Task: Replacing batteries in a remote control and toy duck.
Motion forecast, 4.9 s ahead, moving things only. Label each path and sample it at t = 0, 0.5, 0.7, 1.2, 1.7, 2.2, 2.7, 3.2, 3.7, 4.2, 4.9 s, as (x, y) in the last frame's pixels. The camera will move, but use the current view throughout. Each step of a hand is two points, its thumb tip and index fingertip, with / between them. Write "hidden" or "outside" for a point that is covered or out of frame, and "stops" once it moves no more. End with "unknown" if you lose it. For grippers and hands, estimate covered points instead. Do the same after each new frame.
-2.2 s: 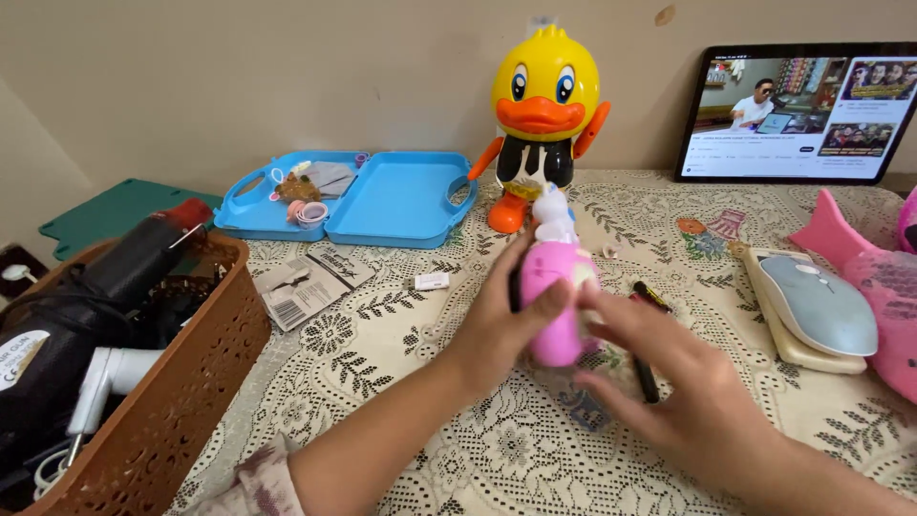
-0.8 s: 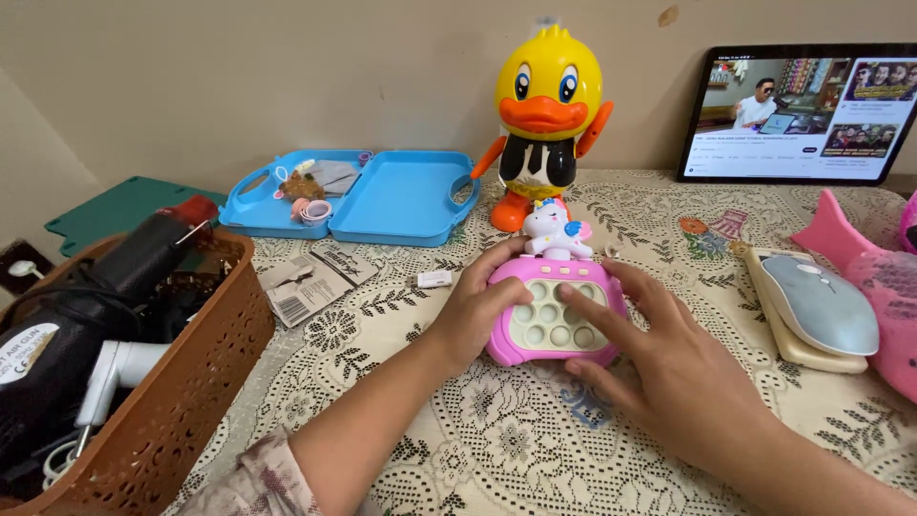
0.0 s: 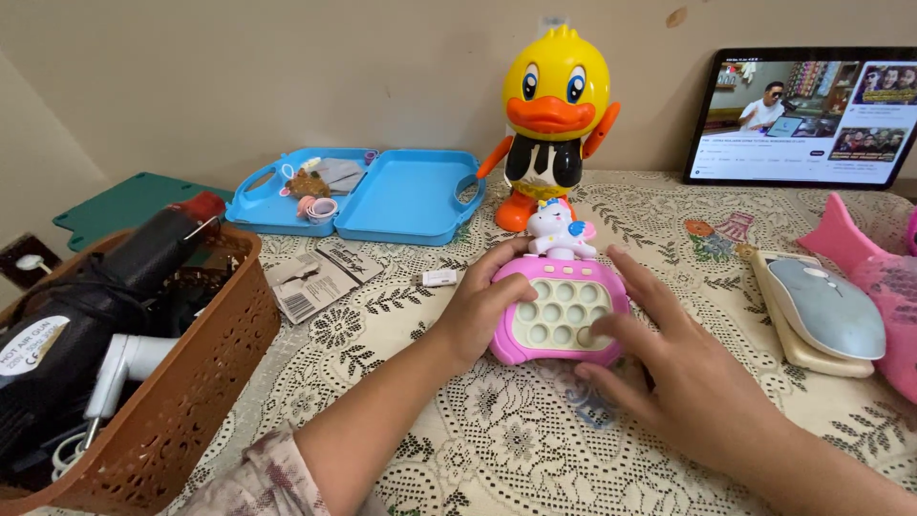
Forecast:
pink unicorn pop-it game toy: (560, 301) (561, 301) (562, 301) (582, 295) (586, 302) (595, 306) (599, 314) (596, 311) (602, 311) (597, 308) (588, 274)
left hand: (529, 287)/(546, 250) (530, 289)/(544, 249) (538, 271)/(550, 251) (531, 242)/(546, 252) (532, 250)/(546, 261) (574, 301)/(562, 237) (590, 329)/(575, 246) (583, 339)/(579, 251) (578, 361)/(574, 242) (581, 303)/(567, 240) (522, 260)/(550, 229)
right hand: (583, 382)/(600, 339) (588, 368)/(612, 290) (586, 366)/(614, 269) (653, 285)/(631, 281) (648, 298)/(615, 292) (642, 310)/(614, 284) (613, 335)/(617, 288) (605, 354)/(620, 272) (599, 368)/(651, 242) (661, 289)/(625, 268) (596, 359)/(591, 273)

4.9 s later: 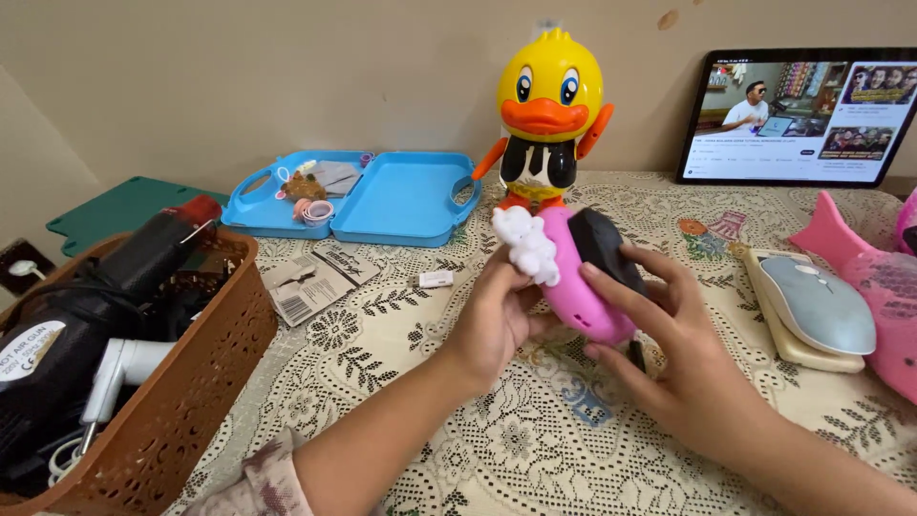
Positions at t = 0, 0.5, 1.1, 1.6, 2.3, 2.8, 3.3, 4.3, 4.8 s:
pink unicorn pop-it game toy: (582, 275) (556, 281) (554, 299) (552, 299) (559, 287) stops
small black screwdriver: (636, 358) (636, 358) (710, 313) (643, 314) (656, 318) (661, 325) (653, 322) (647, 324) (630, 315)
left hand: (517, 262)/(544, 231) (529, 242)/(521, 229) (535, 244)/(530, 242) (528, 245)/(524, 240) (578, 317)/(542, 233) (579, 323)/(535, 228) stops
right hand: (591, 359)/(584, 274) (632, 311)/(641, 278) (665, 305)/(655, 277) (640, 327)/(616, 298) (635, 326)/(621, 301) (632, 327)/(631, 309) (624, 336)/(609, 295) (615, 324)/(622, 324) (621, 339)/(614, 313)

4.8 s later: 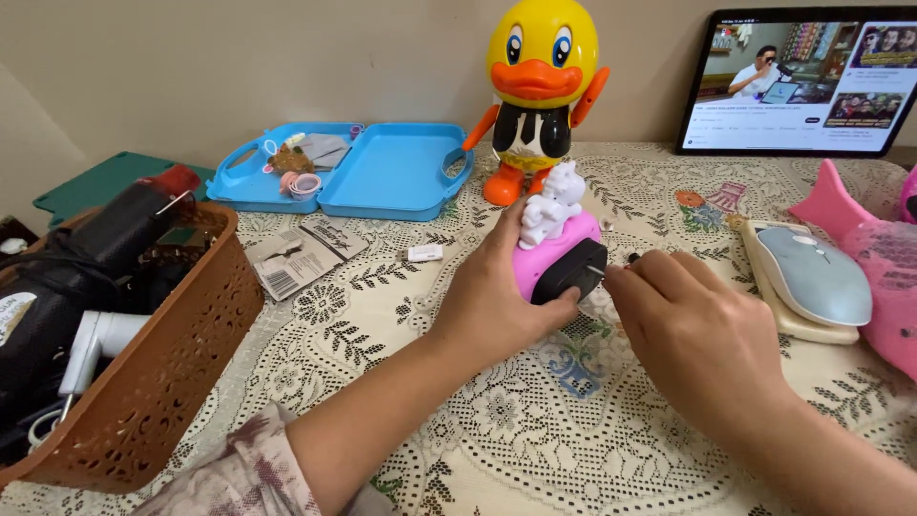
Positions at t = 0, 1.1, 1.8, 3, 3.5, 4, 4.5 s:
small black screwdriver: (630, 282) (655, 297) (653, 305) (653, 297) (657, 295) (657, 298) (643, 295)
right hand: (620, 309)/(613, 282) (611, 295)/(622, 279) (629, 289)/(617, 308) (614, 294)/(629, 281) (622, 285)/(626, 290) (620, 295)/(621, 281) (612, 293)/(624, 282)

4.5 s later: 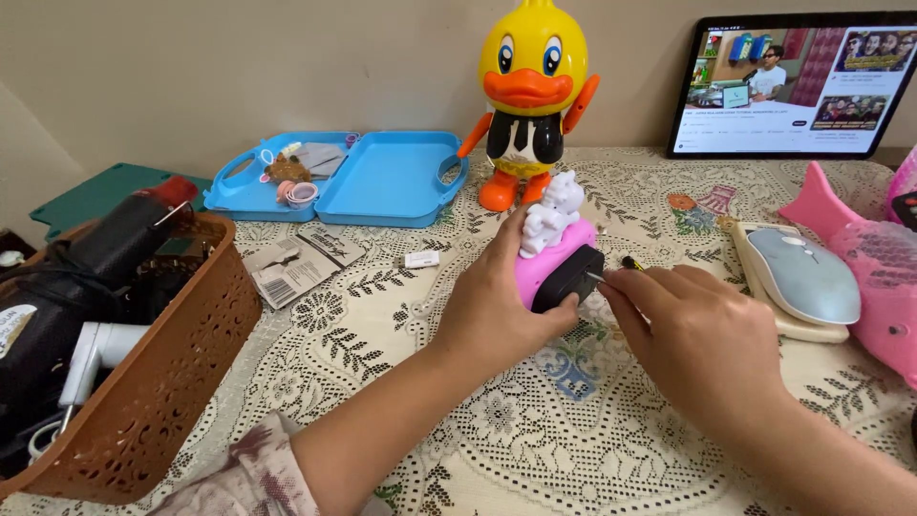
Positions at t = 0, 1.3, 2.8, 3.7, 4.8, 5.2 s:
small black screwdriver: (635, 297) (654, 297) stops
right hand: (604, 296)/(616, 284) (620, 287)/(616, 284) (610, 292)/(614, 289) (624, 294)/(608, 285) (616, 289)/(608, 300) (613, 295)/(620, 283)

